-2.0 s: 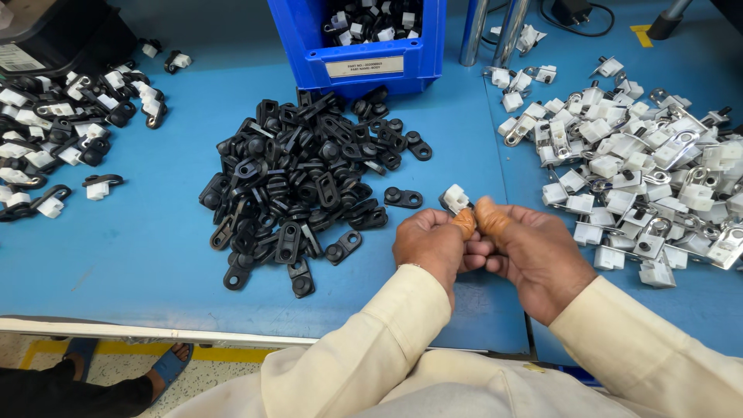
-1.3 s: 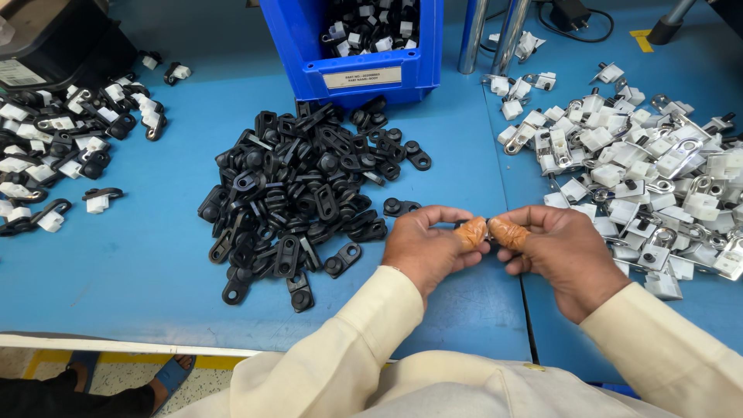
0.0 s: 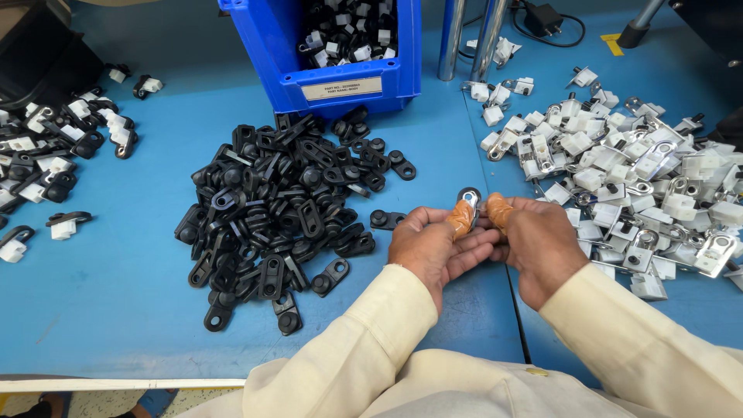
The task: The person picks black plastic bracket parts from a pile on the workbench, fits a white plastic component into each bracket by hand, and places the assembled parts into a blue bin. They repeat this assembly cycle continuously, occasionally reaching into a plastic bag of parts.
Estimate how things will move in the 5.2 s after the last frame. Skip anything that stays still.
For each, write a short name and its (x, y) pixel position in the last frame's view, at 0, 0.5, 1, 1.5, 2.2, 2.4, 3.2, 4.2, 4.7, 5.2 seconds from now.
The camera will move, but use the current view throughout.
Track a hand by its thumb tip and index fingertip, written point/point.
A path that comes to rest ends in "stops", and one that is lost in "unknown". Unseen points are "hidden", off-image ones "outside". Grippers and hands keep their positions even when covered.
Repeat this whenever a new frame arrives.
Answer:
black bracket with white clip fitted: (469, 202) (469, 198) (485, 200) (450, 205) hidden hidden hidden hidden hidden hidden
black plastic bracket: (387, 219) (387, 219) (387, 219) (386, 218) (385, 215) (389, 221) (411, 275) (430, 262) (435, 259) (470, 249)
white plastic clip with metal tab: (478, 92) (478, 92) (478, 92) (478, 92) (478, 92) (478, 92) (467, 102) (462, 201) (452, 208) (479, 227)
left hand: (457, 220)/(456, 216) (461, 215)/(458, 213) (480, 216)/(470, 208) (450, 227)/(442, 207) (402, 267)/(397, 274) (400, 229)/(394, 220) (404, 276)/(409, 256) (418, 259)/(412, 252) (422, 252)/(413, 253) (450, 245)/(444, 243)
right hand: (494, 202)/(482, 212) (498, 205)/(481, 211) (502, 201)/(491, 193) (477, 200)/(467, 204) (392, 224)/(389, 203) (407, 219)/(393, 209) (468, 84)/(473, 79) (461, 217)/(462, 191) (453, 219)/(457, 196) (484, 243)/(481, 217)

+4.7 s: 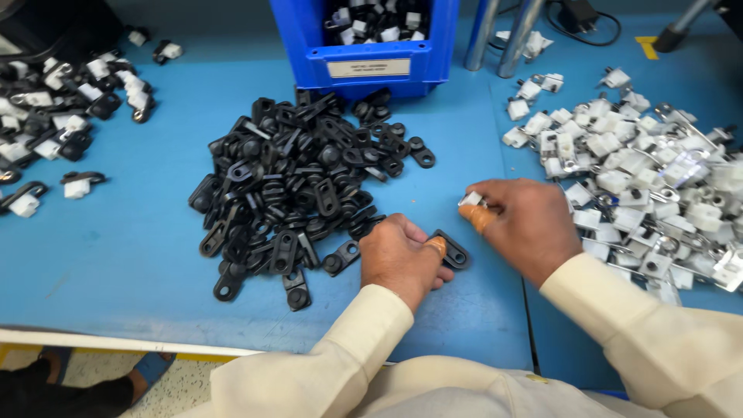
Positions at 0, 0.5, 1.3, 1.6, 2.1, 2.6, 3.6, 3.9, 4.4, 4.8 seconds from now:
black plastic bracket: (450, 251) (486, 244) (468, 237) (467, 234) (466, 229) (479, 241) (467, 235) (464, 230) (452, 224) (457, 229)
white plastic clip with metal tab: (471, 201) (498, 222) (480, 232) (479, 227) (477, 220) (475, 221) (475, 242) (467, 232) (450, 218) (453, 224)
left hand: (437, 243)/(427, 243) (465, 238)/(458, 236) (458, 228)/(462, 237) (449, 230)/(460, 236) (465, 251)/(462, 253) (454, 237)/(463, 240) (459, 237)/(460, 239) (471, 243)/(463, 251) (456, 238)/(457, 246) (456, 244)/(456, 247)
right hand: (470, 212)/(476, 189) (500, 239)/(499, 213) (499, 248)/(483, 219) (486, 238)/(476, 215) (490, 231)/(476, 211) (492, 225)/(469, 210) (478, 222)/(474, 225) (469, 216)/(474, 225) (471, 221)/(471, 235) (486, 238)/(467, 228)

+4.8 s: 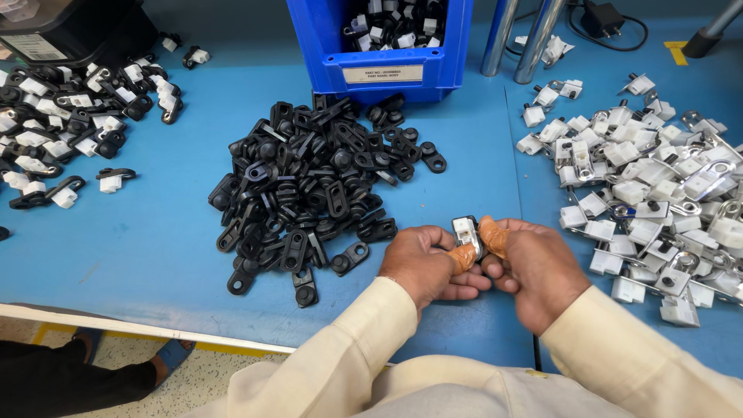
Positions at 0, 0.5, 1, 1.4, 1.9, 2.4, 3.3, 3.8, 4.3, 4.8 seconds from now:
black plastic bracket: (468, 235) (463, 225) (461, 218) (464, 213) (480, 228) (495, 221) (491, 237) (485, 237) (494, 231) (458, 222)
white plastic clip with metal tab: (464, 230) (462, 222) (462, 216) (468, 213) (490, 230) (495, 221) (494, 238) (490, 237) (492, 231) (465, 217)
left hand: (467, 250)/(467, 253) (457, 249)/(465, 248) (468, 236)/(468, 241) (475, 237)/(473, 236) (466, 244)/(475, 221) (483, 236)/(474, 229) (490, 251)/(481, 242) (491, 248)/(478, 242) (488, 243)/(481, 221) (453, 247)/(450, 212)
right hand: (498, 245)/(479, 234) (483, 236)/(479, 241) (487, 219)/(482, 234) (496, 231)/(487, 232) (503, 212)/(496, 223) (512, 229)/(508, 236) (511, 216)/(507, 228) (511, 212)/(498, 226) (523, 196)/(507, 220) (487, 214)/(475, 219)

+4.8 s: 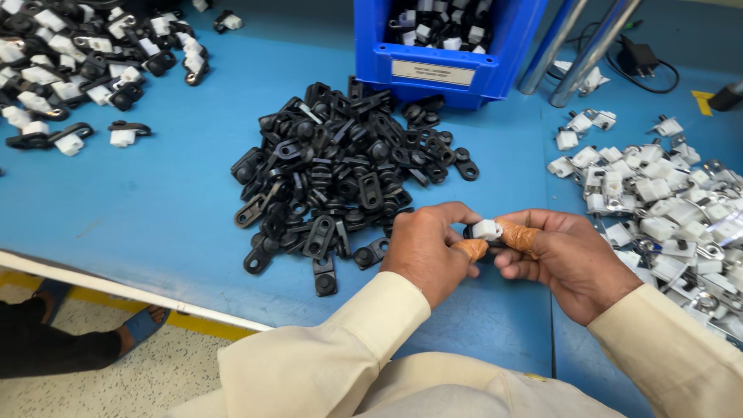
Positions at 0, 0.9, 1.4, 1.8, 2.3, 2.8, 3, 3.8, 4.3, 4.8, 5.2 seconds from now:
black plastic bracket: (478, 233) (380, 129) (385, 42) hidden hidden hidden hidden hidden hidden hidden hidden
white plastic clip with metal tab: (486, 230) (376, 128) hidden hidden hidden hidden hidden hidden hidden hidden hidden
black plastic bracket: (466, 164) (466, 164) (466, 164) (467, 161) (457, 233) (466, 260) (468, 263) (469, 259) (470, 259) (476, 257) (509, 259)
white plastic clip with metal tab: (585, 157) (585, 157) (585, 157) (585, 157) (585, 157) (585, 157) (585, 157) (585, 157) (510, 210) (509, 215) (523, 240)
left hand: (475, 258)/(475, 222) (386, 210)/(389, 202) (372, 250)/(376, 240) (391, 246)/(397, 243) (454, 221)/(449, 209) (450, 259)/(454, 241) (451, 265)/(454, 242) (458, 260)/(451, 245) (455, 254)/(450, 244) (465, 248)/(455, 247) (489, 250)/(482, 248)
right hand: (508, 230)/(494, 233) (397, 133)/(394, 100) (391, 81)/(387, 37) (459, 176)/(465, 147) (487, 221)/(473, 200) (573, 151)/(568, 139) (587, 163)/(591, 141) (551, 212)/(542, 199) (508, 222)/(521, 204) (504, 221)/(514, 204) (520, 253)/(527, 234)

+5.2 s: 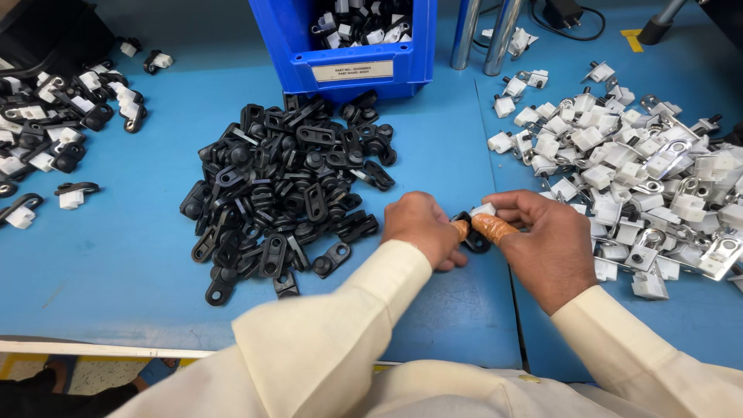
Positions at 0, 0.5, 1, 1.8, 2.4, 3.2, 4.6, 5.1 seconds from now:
black plastic bracket: (470, 233) (470, 238) (457, 229) (466, 243) (466, 239) (466, 234) (457, 223) (464, 236)
white plastic clip with metal tab: (483, 211) (471, 215) (467, 219) (467, 225) (466, 225) (465, 216) stops
left hand: (453, 228)/(446, 227) (447, 229)/(439, 232) (436, 216)/(442, 245) (445, 234)/(436, 241) (439, 219)/(450, 228) (450, 239)/(446, 241) (459, 242)/(452, 244) (450, 231)/(457, 242)
right hand: (483, 225)/(487, 205) (474, 227)/(473, 205) (478, 238)/(471, 204) (471, 236)/(468, 218) (474, 237)/(466, 220) (489, 231)/(468, 205) (473, 222)/(459, 211) (472, 224)/(464, 200)

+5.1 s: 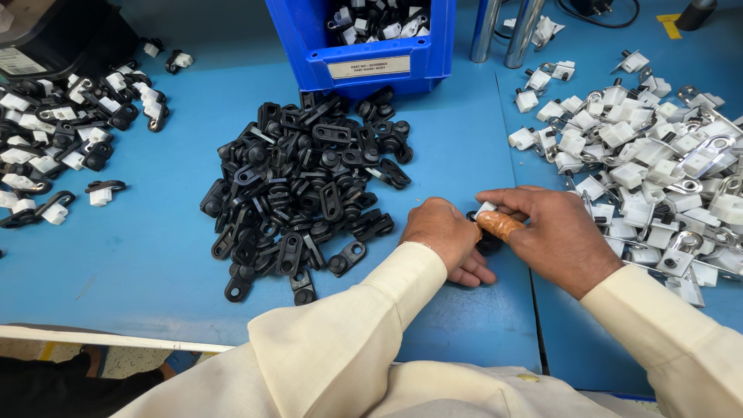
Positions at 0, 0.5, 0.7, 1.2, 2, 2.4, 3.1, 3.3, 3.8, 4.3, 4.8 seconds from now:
black plastic bracket: (483, 236) (480, 241) (477, 238) (471, 240) (477, 242) (467, 228) (481, 223) (478, 228) (466, 216) (491, 211) (482, 200)
white plastic clip with metal tab: (485, 211) (484, 212) (482, 212) (481, 213) (479, 237) (471, 224) (480, 218) (479, 226) (466, 210) (492, 208) (481, 196)
left hand: (468, 230)/(476, 241) (471, 230)/(460, 234) (458, 226)/(460, 233) (461, 228)/(465, 229) (468, 231)/(467, 239) (474, 240)/(457, 214) (480, 245)/(482, 209) (475, 250)/(481, 214) (472, 230)/(468, 200) (502, 230)/(493, 201) (482, 219)/(472, 189)
right hand: (491, 222)/(483, 197) (486, 221)/(476, 203) (485, 220)/(476, 205) (484, 226)/(476, 212) (475, 214)/(486, 225) (483, 212)/(480, 219) (503, 227)/(495, 234) (498, 226)/(494, 235) (506, 249)/(494, 220) (517, 230)/(508, 235) (506, 223)/(497, 218)

